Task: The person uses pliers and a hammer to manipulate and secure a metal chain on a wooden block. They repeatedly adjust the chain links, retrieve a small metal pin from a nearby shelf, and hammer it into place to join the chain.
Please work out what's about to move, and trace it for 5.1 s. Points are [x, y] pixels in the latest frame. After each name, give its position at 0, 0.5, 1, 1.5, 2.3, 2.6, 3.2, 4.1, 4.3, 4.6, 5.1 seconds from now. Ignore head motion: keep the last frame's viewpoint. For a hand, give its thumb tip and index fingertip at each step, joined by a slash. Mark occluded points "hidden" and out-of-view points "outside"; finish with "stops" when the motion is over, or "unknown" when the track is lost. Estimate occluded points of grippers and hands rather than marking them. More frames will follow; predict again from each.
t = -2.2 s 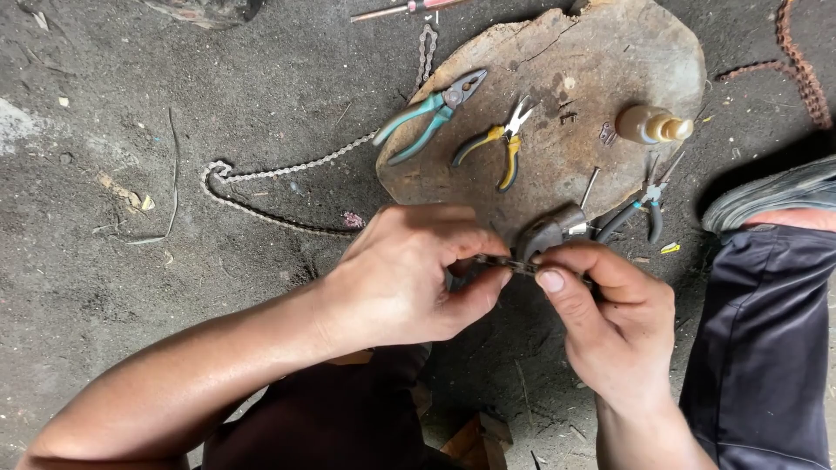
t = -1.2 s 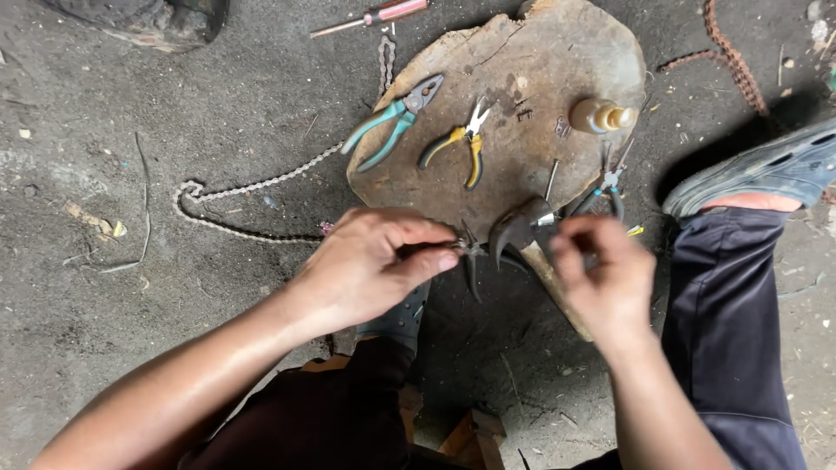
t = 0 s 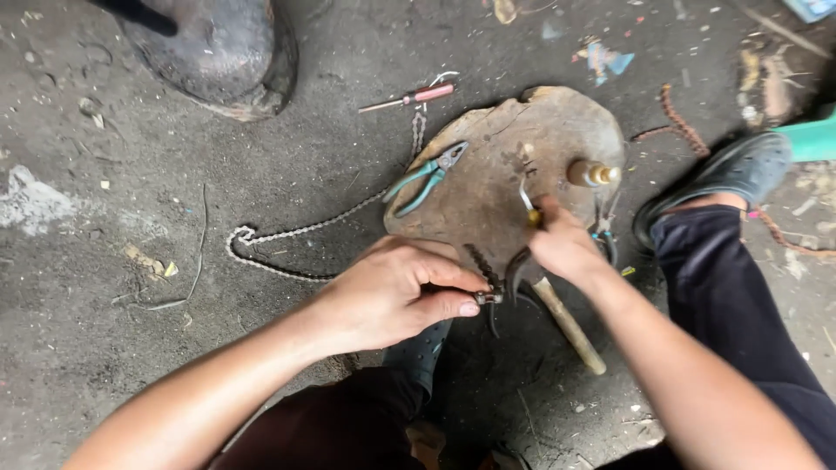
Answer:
metal bicycle chain: [486, 290] outside outside outside outside outside [734, 466] [662, 415] outside outside outside
yellow-handled bent-nose pliers: [534, 215] outside outside outside outside outside outside outside outside outside outside
left hand: [478, 302]/[494, 289] outside outside outside outside outside [743, 454]/[787, 431] [648, 384]/[671, 374] [643, 461]/[664, 435] outside/[668, 461] outside/[685, 468]
right hand: [522, 231]/[525, 211] outside outside outside outside outside/[708, 452] outside/[699, 457] [728, 462]/[654, 404] outside/[645, 434] outside/[642, 465] outside

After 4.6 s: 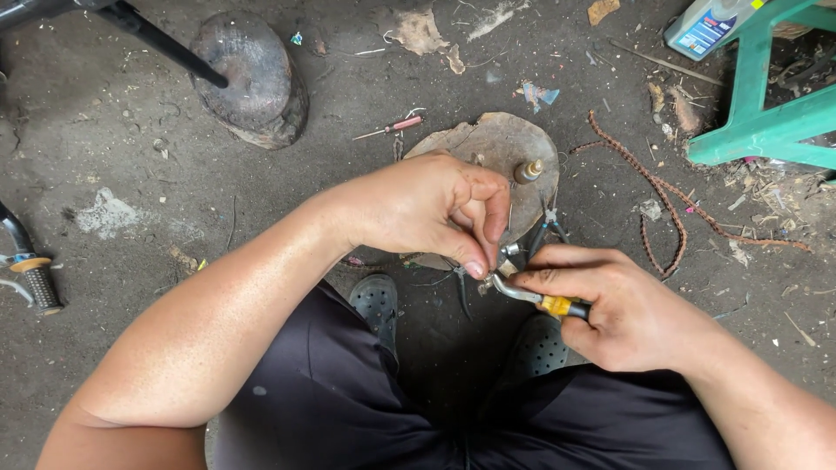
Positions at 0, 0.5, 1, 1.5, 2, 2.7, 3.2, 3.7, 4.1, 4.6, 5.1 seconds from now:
metal bicycle chain: [487, 279] [493, 276] [499, 278] [487, 288] [486, 281] [502, 250] [539, 231] [515, 220] [523, 217] [523, 225] [506, 239]
yellow-handled bent-nose pliers: [553, 304] [552, 312] [558, 316] [564, 313] [570, 312] [565, 301] [573, 301] [566, 286] [554, 294] [553, 298] [547, 273]
left hand: [484, 282]/[488, 246] [493, 283]/[498, 250] [498, 274]/[514, 263] [518, 260]/[534, 255] [522, 250]/[539, 247] [516, 268]/[512, 232] [529, 253]/[542, 220] [508, 234]/[520, 201] [515, 234]/[523, 204] [516, 239]/[524, 213] [506, 233]/[522, 212]
right hand: [573, 315]/[505, 292] [554, 329]/[507, 314] [569, 325]/[525, 305] [573, 339]/[551, 342] [579, 336]/[544, 334] [577, 330]/[540, 315] [578, 314]/[546, 304] [578, 315]/[527, 271] [570, 320]/[519, 290] [560, 319]/[529, 298] [563, 280]/[557, 260]

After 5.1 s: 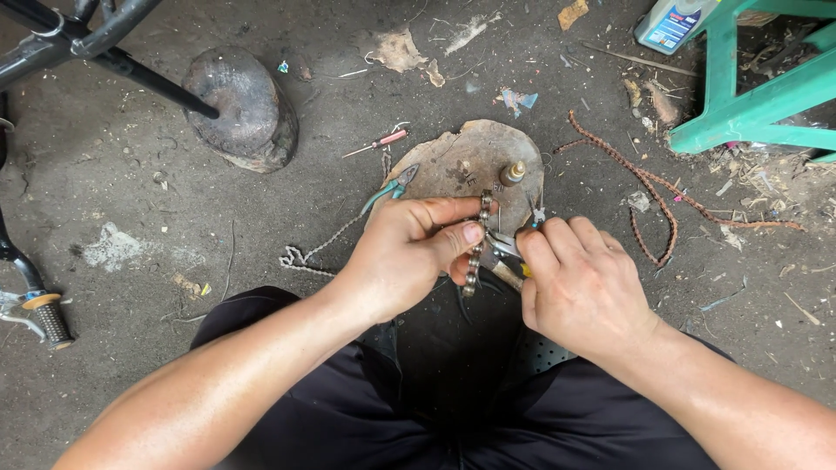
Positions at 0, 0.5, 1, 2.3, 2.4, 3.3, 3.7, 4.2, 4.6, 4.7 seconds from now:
metal bicycle chain: [481, 235] [484, 225] [485, 211] [482, 208] [483, 210] [459, 212] [480, 205] [481, 208] [487, 214] [487, 214]
left hand: [479, 229]/[495, 209] [482, 234]/[494, 209] [471, 227]/[487, 203] [474, 215]/[484, 191] [472, 213]/[483, 190] [452, 198]/[470, 179] [467, 208]/[481, 185] [469, 215]/[485, 192] [475, 211]/[488, 188] [476, 210]/[489, 188]
right hand: [542, 271]/[533, 251] [545, 269]/[526, 237] [524, 307]/[512, 306] [526, 287]/[506, 271] [529, 286]/[505, 264] [540, 278]/[511, 251] [534, 284]/[502, 260] [526, 293]/[499, 277] [536, 283]/[514, 266] [536, 284]/[511, 263]

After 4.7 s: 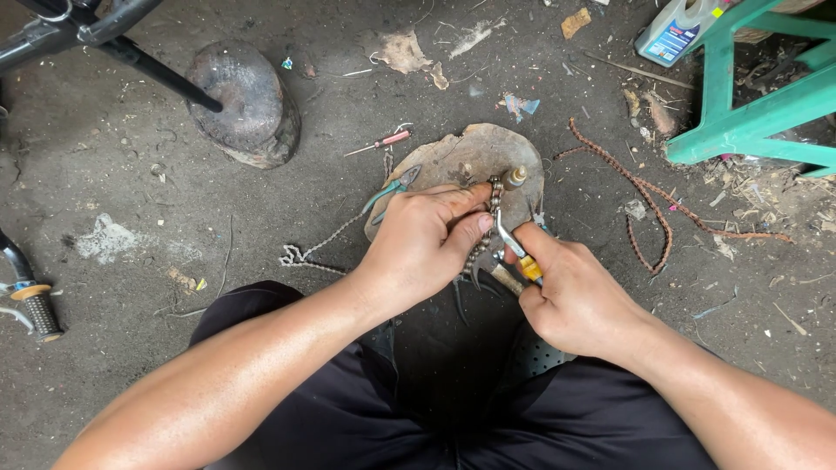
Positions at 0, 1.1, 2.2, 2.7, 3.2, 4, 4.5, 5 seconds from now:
metal bicycle chain: [492, 215] [488, 213] [483, 214] [496, 185] [499, 204] [489, 205] [494, 203] [524, 205]
yellow-handled bent-nose pliers: [528, 265] [524, 257] [578, 233] [527, 267] [532, 269] [524, 259] [529, 266] [556, 266]
left hand: [482, 212]/[495, 190] [486, 226]/[498, 196] [473, 211]/[492, 189] [482, 209]/[502, 186] [490, 215]/[509, 191] [484, 212]/[501, 187] [484, 216]/[499, 190] [526, 247]/[538, 209]
right hand: [538, 286]/[514, 265] [536, 273]/[527, 247] [586, 255]/[569, 220] [540, 297]/[503, 277] [541, 290]/[520, 278] [532, 276]/[522, 252] [538, 286]/[515, 269] [560, 297]/[530, 293]

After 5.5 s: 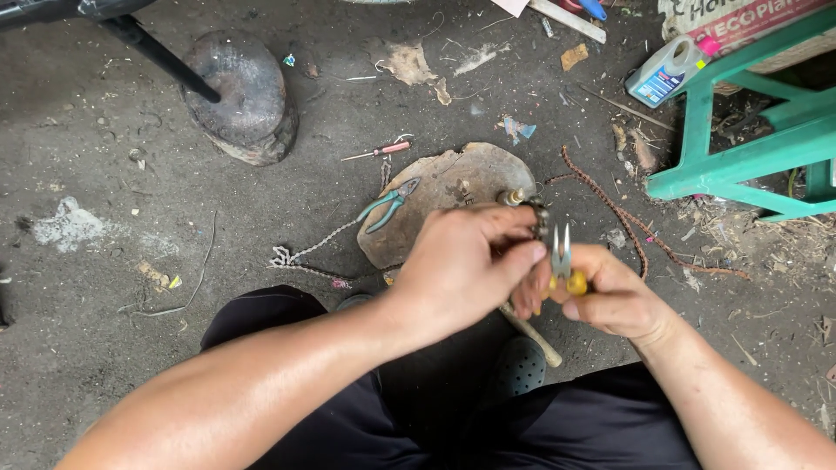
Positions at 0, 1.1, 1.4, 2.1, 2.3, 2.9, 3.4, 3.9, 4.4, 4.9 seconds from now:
metal bicycle chain: [539, 222] [479, 271] [452, 231] [432, 247] [424, 237] stops
yellow-handled bent-nose pliers: [564, 279] [537, 241] [498, 220] [469, 239] [488, 243] stops
left hand: [538, 246]/[543, 221] [446, 280]/[462, 264] [419, 225]/[421, 219] [407, 252]/[403, 242] [371, 196]/[376, 187] [388, 198]/[400, 190] [352, 189]/[367, 175] [412, 265]/[416, 265] [415, 294]/[412, 294] [423, 290]/[423, 291]
right hand: [566, 320]/[543, 301] [501, 266]/[509, 240] [473, 237]/[480, 221] [463, 249]/[473, 241] [482, 258]/[495, 244] [468, 279]/[464, 268] [432, 341]/[444, 331] [443, 327]/[458, 324] [439, 321]/[450, 322] [431, 302]/[428, 310]

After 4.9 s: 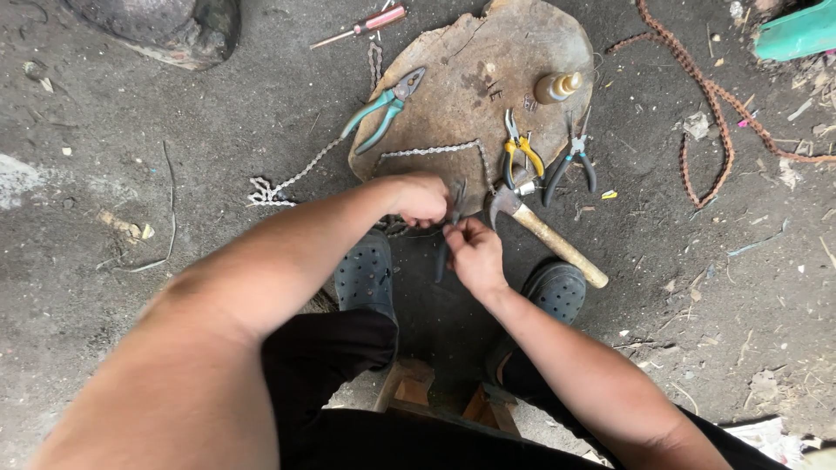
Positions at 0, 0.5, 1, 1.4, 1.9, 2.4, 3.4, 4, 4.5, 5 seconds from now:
dark gray-handled pliers: [452, 225] [457, 216] [469, 198] [449, 178] [446, 177] [446, 177] [438, 175] [474, 74] stops
left hand: [437, 219]/[438, 216] [456, 263]/[447, 235] [454, 217]/[448, 201] [422, 196]/[430, 188] [418, 194]/[416, 201] [417, 191]/[411, 202] [415, 181]/[420, 182] [447, 73]/[448, 26] [279, 83]/[277, 71] [294, 92]/[293, 80]
right hand: [448, 231]/[445, 240] [451, 234]/[449, 245] [467, 226]/[476, 212] [439, 213]/[455, 188] [437, 208]/[452, 185] [436, 207]/[451, 184] [500, 235]/[503, 219] [558, 184]/[573, 178] [581, 197]/[604, 187] [481, 266]/[478, 253]

